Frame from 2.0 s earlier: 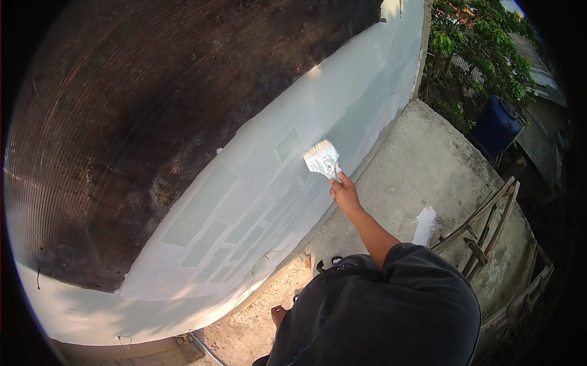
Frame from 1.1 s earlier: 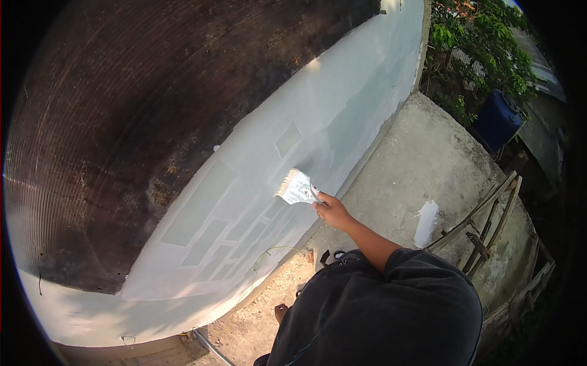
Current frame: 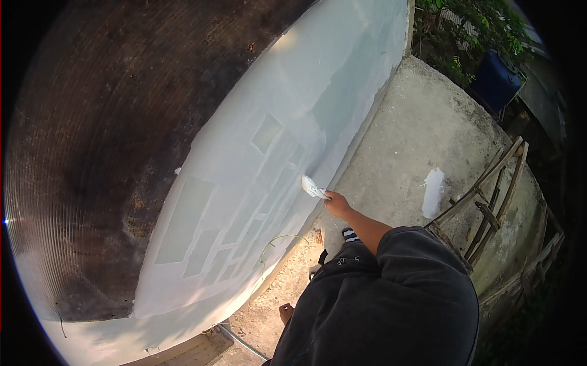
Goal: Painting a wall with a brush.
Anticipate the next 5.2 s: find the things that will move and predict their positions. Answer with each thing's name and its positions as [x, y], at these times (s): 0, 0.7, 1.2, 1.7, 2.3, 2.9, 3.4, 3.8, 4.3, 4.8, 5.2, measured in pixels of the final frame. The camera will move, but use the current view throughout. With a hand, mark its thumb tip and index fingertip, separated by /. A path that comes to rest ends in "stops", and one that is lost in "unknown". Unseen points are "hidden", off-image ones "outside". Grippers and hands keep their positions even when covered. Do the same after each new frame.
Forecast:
wide paint brush: [312, 188] [303, 196] [301, 197] [305, 147] [329, 237] [332, 237] [270, 186] [283, 171] [381, 231] [417, 292] [421, 327]
left hand: [289, 305]/[287, 304] [291, 300]/[289, 298] [291, 297]/[290, 295] [283, 293]/[282, 292] [274, 293]/[273, 292] [271, 297]/[272, 295] [278, 318]/[277, 319] [284, 314]/[285, 314] [290, 305]/[287, 302] [277, 304]/[275, 301] [268, 302]/[268, 301]
right hand: [322, 201]/[322, 193] [317, 205]/[315, 202] [313, 207]/[311, 204] [315, 172]/[315, 165] [338, 256]/[336, 248] [342, 258]/[339, 252] [288, 204]/[284, 201] [302, 192]/[299, 183] [385, 252]/[385, 244] [407, 307]/[409, 301] [411, 337]/[411, 333]

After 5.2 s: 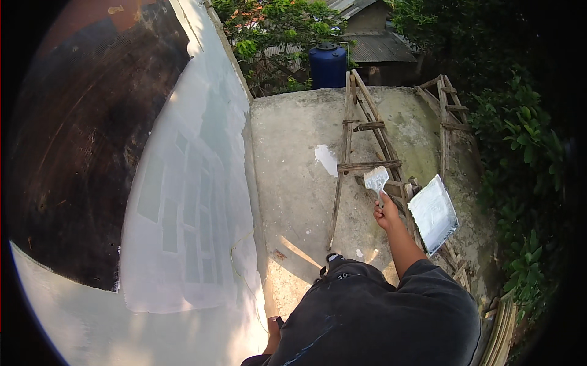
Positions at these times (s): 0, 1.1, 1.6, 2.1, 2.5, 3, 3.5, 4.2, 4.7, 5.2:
wide paint brush: [377, 180] [448, 235] [438, 246] [438, 246] [435, 245] [435, 235] [423, 178] [303, 134] [224, 142] [215, 167]
left hand: [279, 316]/[279, 315] [300, 277]/[299, 275] [333, 265]/[332, 262] [325, 276]/[323, 273] [338, 251]/[336, 248] [303, 268]/[301, 265] [287, 287]/[287, 286] [285, 308]/[283, 307] [267, 275]/[268, 277] [256, 266]/[255, 269]
right hand: [382, 193]/[381, 194] [446, 245]/[444, 245] [436, 250]/[434, 254] [438, 251]/[436, 253] [438, 253]/[435, 254] [434, 243]/[433, 243] [423, 194]/[423, 192] [316, 149]/[312, 143] [245, 146]/[239, 145] [232, 165]/[227, 167]

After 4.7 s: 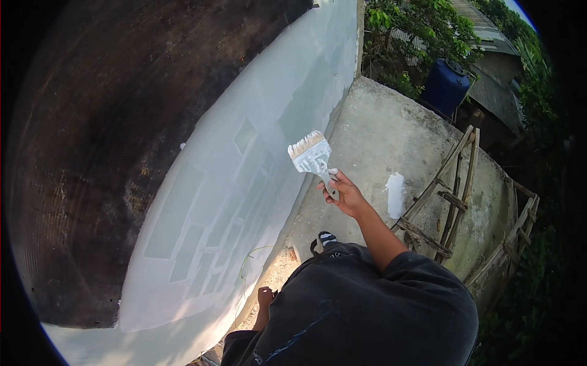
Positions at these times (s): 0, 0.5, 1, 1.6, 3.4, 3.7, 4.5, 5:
wide paint brush: [312, 156] [282, 172] [272, 177] [281, 149] [279, 148] [282, 159] [274, 152] [272, 152]
left hand: [268, 286]/[268, 286] [264, 277]/[262, 278] [286, 301]/[285, 305] [279, 289]/[277, 293] stops
right hand: [334, 183]/[328, 174] [305, 185]/[298, 182] [292, 187]/[291, 187] [298, 160]/[300, 162] [299, 156]/[301, 158] [297, 166]/[299, 168] [294, 160]/[296, 161] [292, 159]/[294, 163]

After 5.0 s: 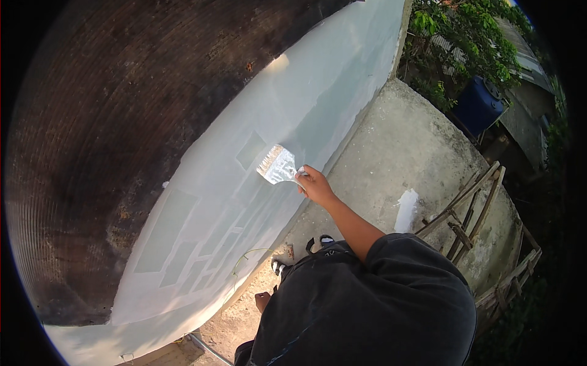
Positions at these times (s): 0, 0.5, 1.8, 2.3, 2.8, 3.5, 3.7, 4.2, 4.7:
wide paint brush: [278, 166] [278, 165] [267, 184] [265, 184] [268, 184] [274, 185] [272, 181] stops
right hand: [298, 177]/[299, 180] [298, 177]/[300, 180] [289, 194]/[292, 198] stops

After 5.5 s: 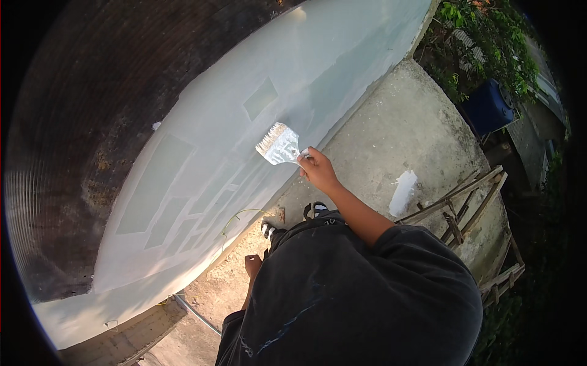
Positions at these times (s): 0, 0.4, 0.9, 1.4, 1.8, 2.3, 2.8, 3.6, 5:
wide paint brush: [281, 145] [274, 143] [271, 152] [271, 157] [269, 151] [271, 155] [279, 147] [266, 137] [292, 120]
right hand: [298, 157]/[299, 161] [293, 155]/[295, 158] [290, 164]/[293, 166] [290, 167]/[294, 170] [287, 164]/[290, 167] [290, 167]/[293, 169] [295, 161]/[298, 164] [288, 153]/[291, 157] [310, 137]/[312, 142]

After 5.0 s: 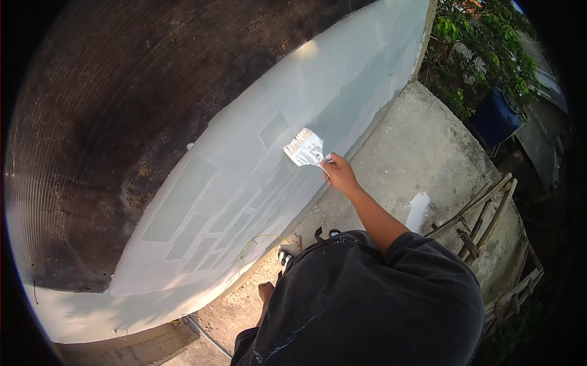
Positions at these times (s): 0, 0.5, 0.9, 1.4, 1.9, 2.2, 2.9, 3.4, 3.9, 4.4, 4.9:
wide paint brush: [305, 149] [306, 151] [310, 147] [312, 145] [308, 153] [284, 179] [295, 169] [300, 155] [302, 158] [313, 157] [311, 157]
right hand: [322, 164]/[324, 169] [323, 164]/[325, 168] [326, 162]/[327, 166] [327, 160]/[328, 164] [321, 169]/[323, 174] [302, 188]/[306, 192] [312, 182]/[316, 183] [316, 167]/[319, 170] [318, 169]/[322, 172] [326, 167]/[329, 171] [324, 167]/[327, 171]

